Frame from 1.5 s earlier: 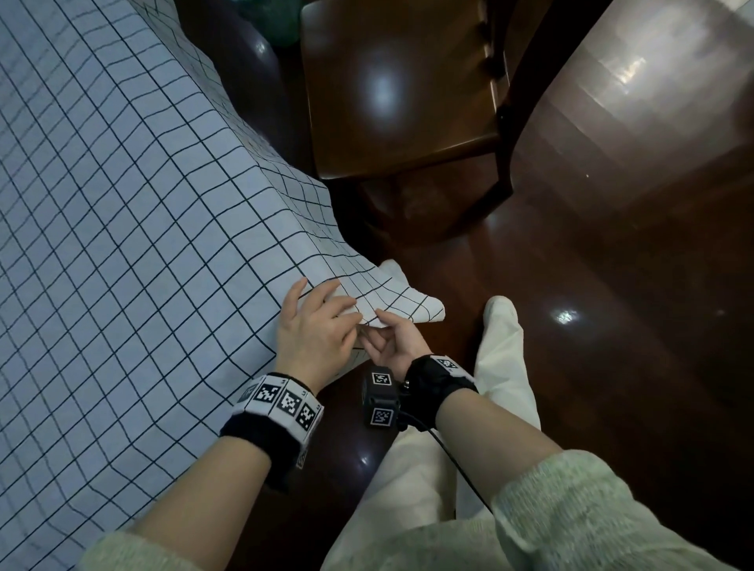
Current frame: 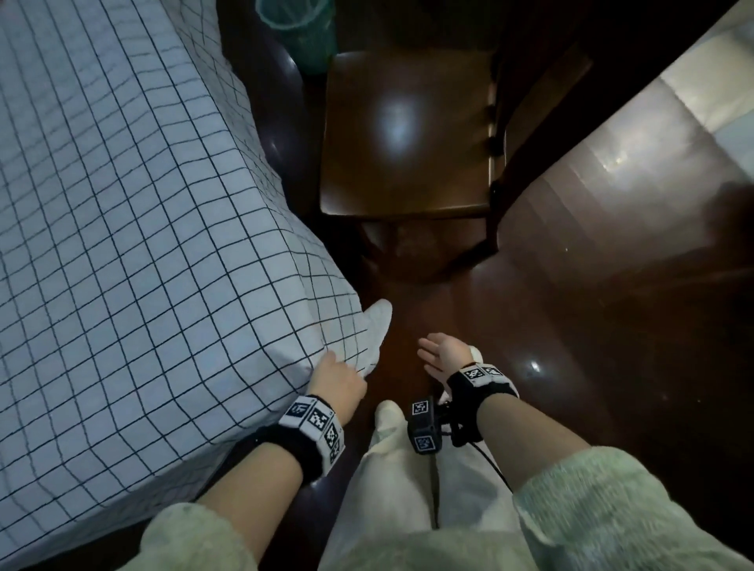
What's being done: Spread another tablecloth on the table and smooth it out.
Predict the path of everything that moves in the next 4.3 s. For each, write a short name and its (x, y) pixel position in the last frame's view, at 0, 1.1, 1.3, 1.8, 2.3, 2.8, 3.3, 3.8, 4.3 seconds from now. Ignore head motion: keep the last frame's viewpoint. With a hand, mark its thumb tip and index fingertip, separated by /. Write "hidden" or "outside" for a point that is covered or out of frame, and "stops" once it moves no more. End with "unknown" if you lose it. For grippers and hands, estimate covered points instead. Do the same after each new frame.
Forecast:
white grid-pattern tablecloth: (130, 247) (98, 247) stops
left hand: (351, 388)/(348, 387) (374, 277)/(371, 280) (373, 264)/(372, 265) (505, 238)/(500, 244) (667, 162)/(658, 188) (698, 44)/(691, 66) outside outside outside
right hand: (436, 339)/(426, 336) (406, 228)/(400, 236) (411, 216)/(404, 225) (580, 200)/(586, 210) (685, 63)/(668, 71) outside outside outside outside

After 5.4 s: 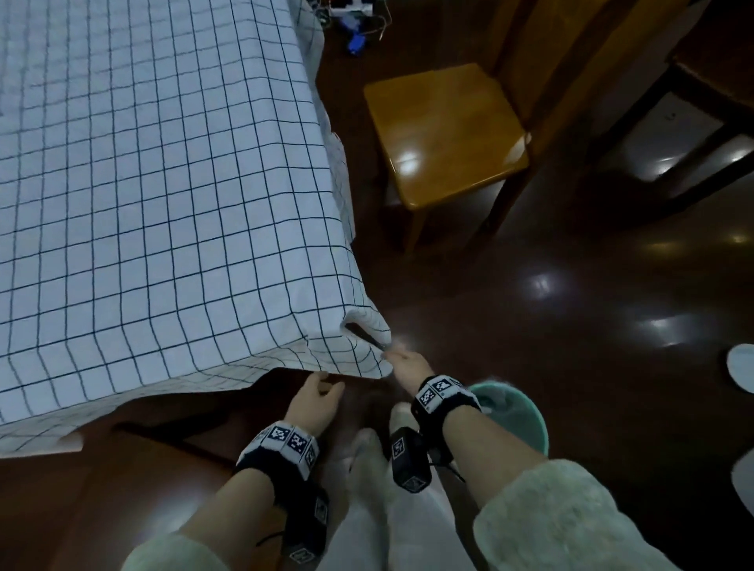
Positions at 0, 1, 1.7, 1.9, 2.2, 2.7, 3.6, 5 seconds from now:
white grid-pattern tablecloth: (141, 165) (159, 214) (168, 228) (149, 208) (147, 196) (172, 178) (193, 164) (200, 157)
left hand: (342, 383)/(328, 373) (324, 381)/(335, 390) (319, 399)/(307, 424) (314, 406)/(311, 394) (315, 393)/(320, 365) (350, 364)/(359, 304) (316, 339)/(341, 314) (336, 326)/(347, 329)
right hand: (385, 353)/(379, 357) (363, 363)/(366, 378) (372, 400)/(360, 403) (397, 406)/(381, 404) (419, 429)/(407, 424) (431, 414)/(414, 413) (447, 411)/(430, 420) (448, 391)/(460, 406)

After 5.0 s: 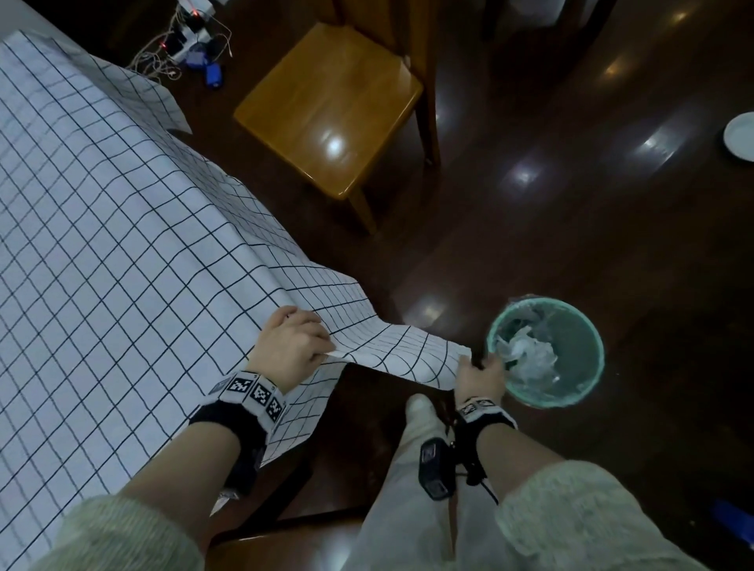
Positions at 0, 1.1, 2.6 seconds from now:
white grid-pattern tablecloth: (106, 288) (120, 328) (50, 316)
left hand: (322, 360)/(331, 358) (348, 390)/(355, 382) (396, 364)/(395, 369)
right hand: (463, 351)/(485, 355) (394, 421)/(393, 422) (435, 334)/(436, 340)

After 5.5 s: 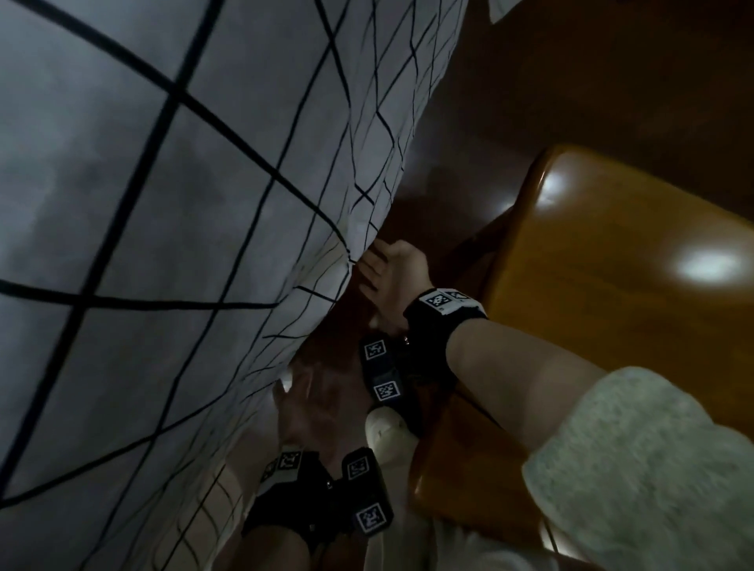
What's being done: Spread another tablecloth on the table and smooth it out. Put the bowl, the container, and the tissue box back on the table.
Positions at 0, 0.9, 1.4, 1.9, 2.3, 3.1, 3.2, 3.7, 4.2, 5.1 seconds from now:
white grid-pattern tablecloth: (153, 235) (152, 231) (109, 201) outside outside outside outside outside outside hidden
right hand: (377, 251)/(368, 241) (405, 251)/(406, 245) (350, 272)/(358, 210) (497, 398)/(491, 370) outside/(747, 437) unknown

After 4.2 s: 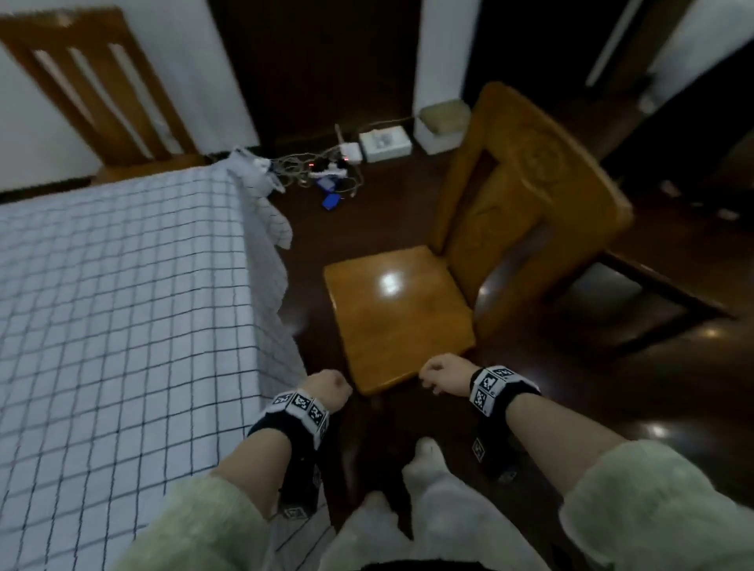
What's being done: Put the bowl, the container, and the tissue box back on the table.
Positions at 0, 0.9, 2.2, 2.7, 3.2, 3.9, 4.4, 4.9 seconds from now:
shallow white bowl: hidden (753, 544) (753, 544) (753, 544) (753, 544) outside outside outside
left hand: (348, 383)/(344, 388) (703, 393)/(695, 400) outside outside outside outside outside outside
right hand: (421, 371)/(419, 379) outside/(747, 462) outside outside outside (741, 562)/(734, 561) outside outside

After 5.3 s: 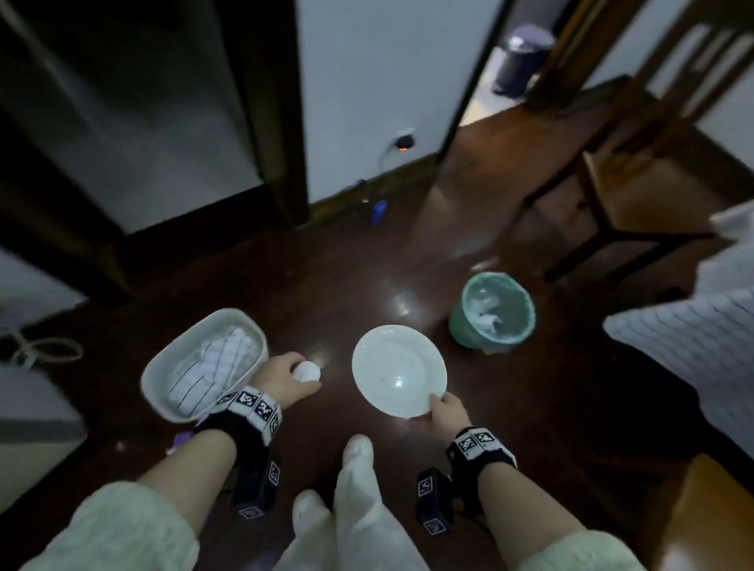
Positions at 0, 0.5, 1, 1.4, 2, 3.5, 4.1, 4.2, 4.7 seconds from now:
shallow white bowl: (399, 371) (640, 395) outside outside outside outside outside outside hidden
small white container: (306, 372) (567, 315) outside outside outside outside outside outside hidden
left hand: (320, 384)/(308, 367) (578, 332)/(562, 309) outside outside outside outside outside outside outside
right hand: (434, 401)/(425, 400) (659, 431)/(644, 431) outside outside outside outside outside outside outside

